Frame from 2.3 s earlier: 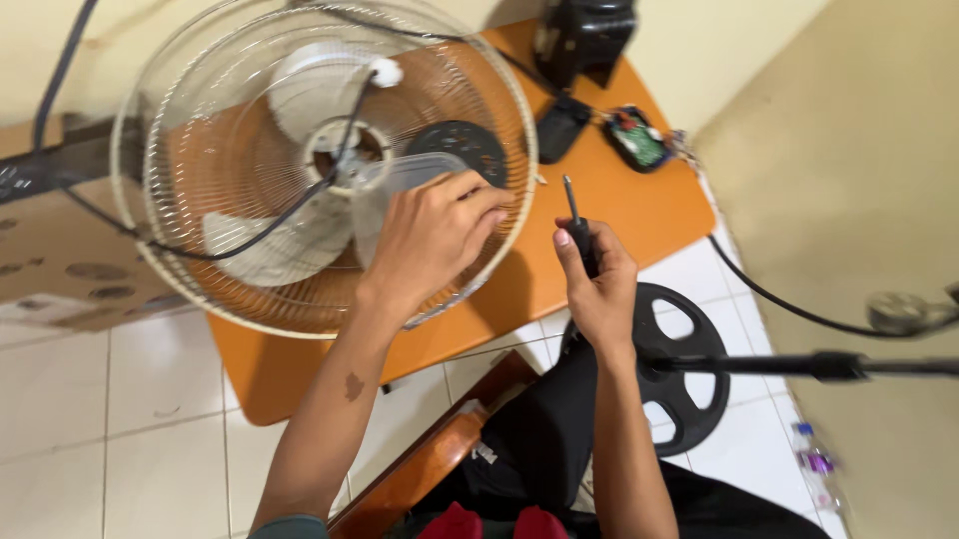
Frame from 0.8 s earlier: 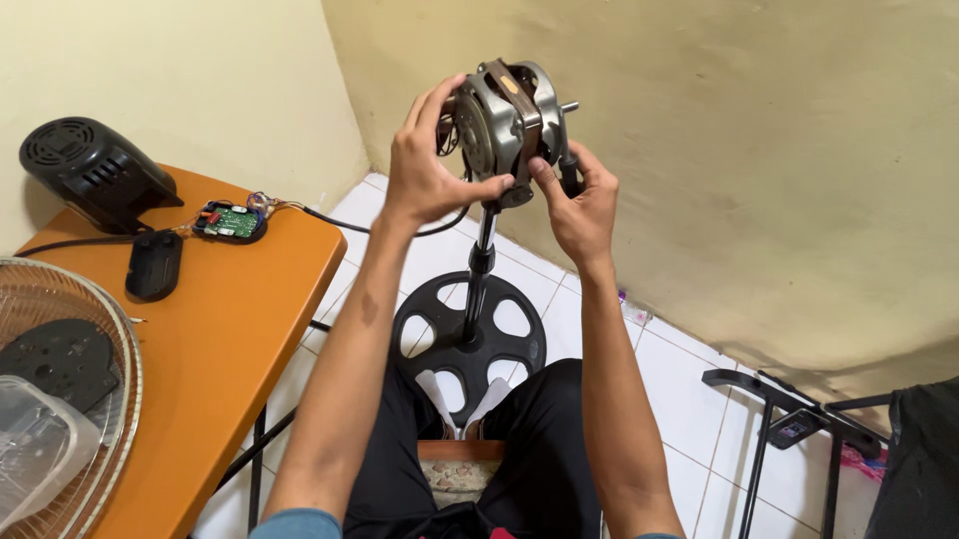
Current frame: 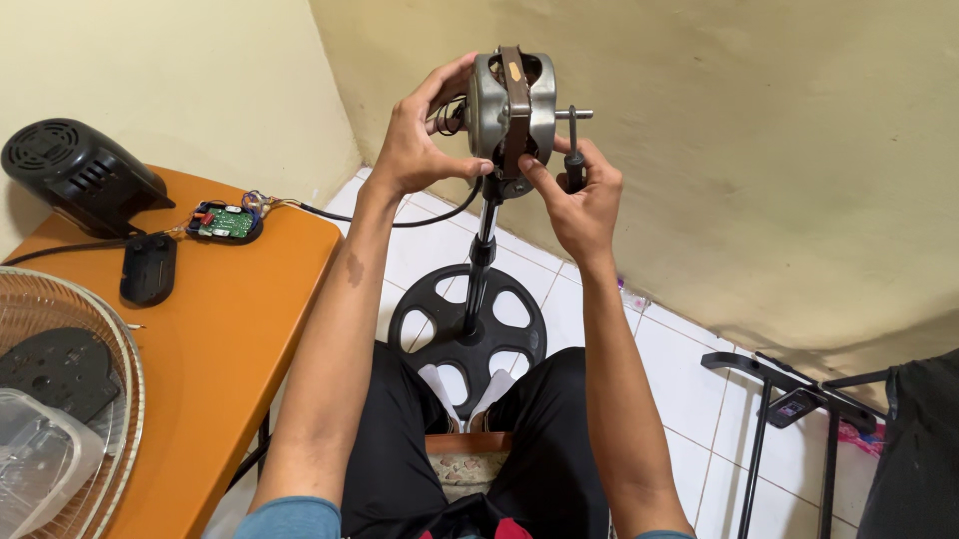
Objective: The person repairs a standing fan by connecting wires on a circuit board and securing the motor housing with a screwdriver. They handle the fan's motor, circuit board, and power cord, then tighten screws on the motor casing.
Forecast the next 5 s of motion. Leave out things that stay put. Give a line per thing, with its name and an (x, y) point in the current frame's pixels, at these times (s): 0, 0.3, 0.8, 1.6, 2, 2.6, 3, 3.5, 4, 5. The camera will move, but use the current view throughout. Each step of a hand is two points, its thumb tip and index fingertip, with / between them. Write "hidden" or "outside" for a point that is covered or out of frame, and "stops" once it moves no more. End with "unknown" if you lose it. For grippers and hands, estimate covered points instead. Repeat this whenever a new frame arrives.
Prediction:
black-handled screwdriver: (574, 157) (578, 195) (547, 202) (513, 258) (495, 254) (508, 245) (526, 221) (532, 211) (550, 202) (530, 244)
silver metal fan motor: (511, 112) (506, 104) (500, 114) (484, 119) (464, 112) (469, 109) (489, 123) (491, 120) (493, 122) (501, 123)
left hand: (493, 168)/(474, 55) (473, 166)/(407, 106) (492, 194)/(485, 182) (450, 181)/(461, 188) (460, 213)/(454, 193) (460, 209)/(453, 180) (476, 220)/(464, 184) (482, 217)/(467, 180) (484, 210)/(475, 178) (494, 206)/(492, 182)
right hand: (526, 157)/(540, 139) (545, 179)/(546, 168) (520, 198)/(523, 178) (481, 249)/(481, 239) (470, 251)/(465, 253) (467, 232)/(484, 214) (493, 210)/(496, 202) (499, 203)/(500, 197) (524, 191)/(516, 189) (527, 247)/(528, 233)

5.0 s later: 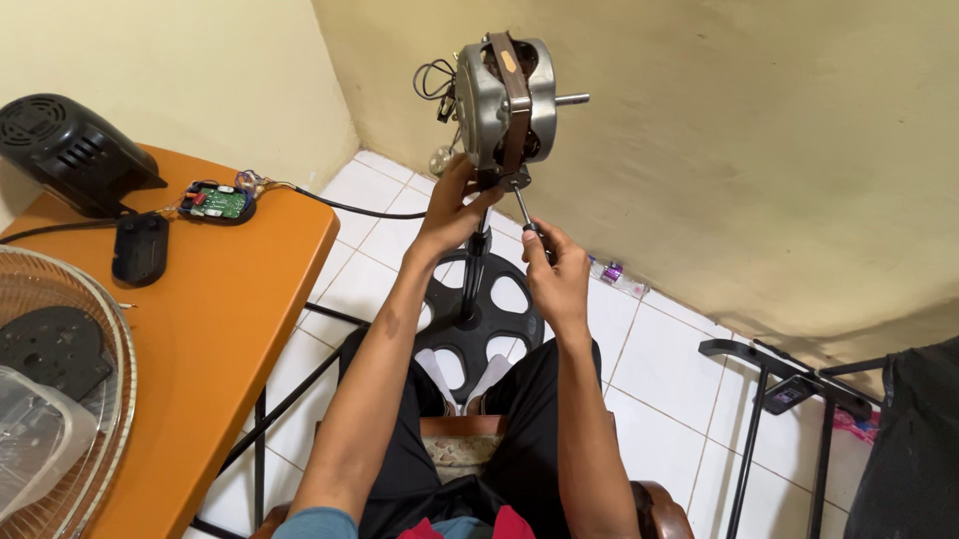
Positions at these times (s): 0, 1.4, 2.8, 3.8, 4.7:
black-handled screwdriver: (532, 228) (549, 210) (546, 201) (546, 174) (542, 173)
left hand: (496, 189)/(495, 165) (478, 168)/(489, 162) (472, 178)/(482, 165) (465, 169)/(469, 157) (526, 164)/(510, 54)
right hand: (529, 231)/(531, 217) (558, 195)/(534, 214) (545, 187)/(540, 214) (533, 180)/(539, 166) (534, 181)/(540, 166)

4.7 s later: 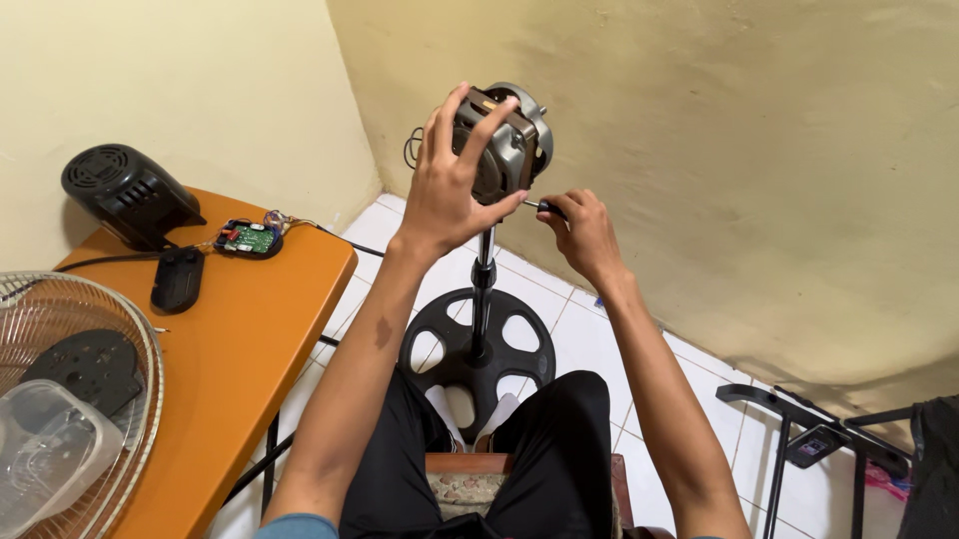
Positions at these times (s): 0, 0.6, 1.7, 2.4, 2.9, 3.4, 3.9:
black-handled screwdriver: (547, 207) (541, 204) (536, 229) (520, 235) (518, 240) (527, 235) (534, 245)
silver metal fan motor: (496, 142) (490, 133) (498, 126) (496, 121) (498, 121) (498, 122) (508, 124)
left hand: (527, 196)/(510, 100) (527, 174)/(508, 90) (500, 198)/(495, 178) (503, 200)/(493, 180) (506, 200)/(497, 184) (507, 202)/(500, 188) (513, 203)/(504, 190)
right hand: (540, 214)/(545, 200) (537, 212)/(543, 198) (541, 222)/(523, 235) (530, 228)/(503, 236) (508, 238)/(512, 246) (532, 228)/(516, 238) (534, 230)/(518, 225)

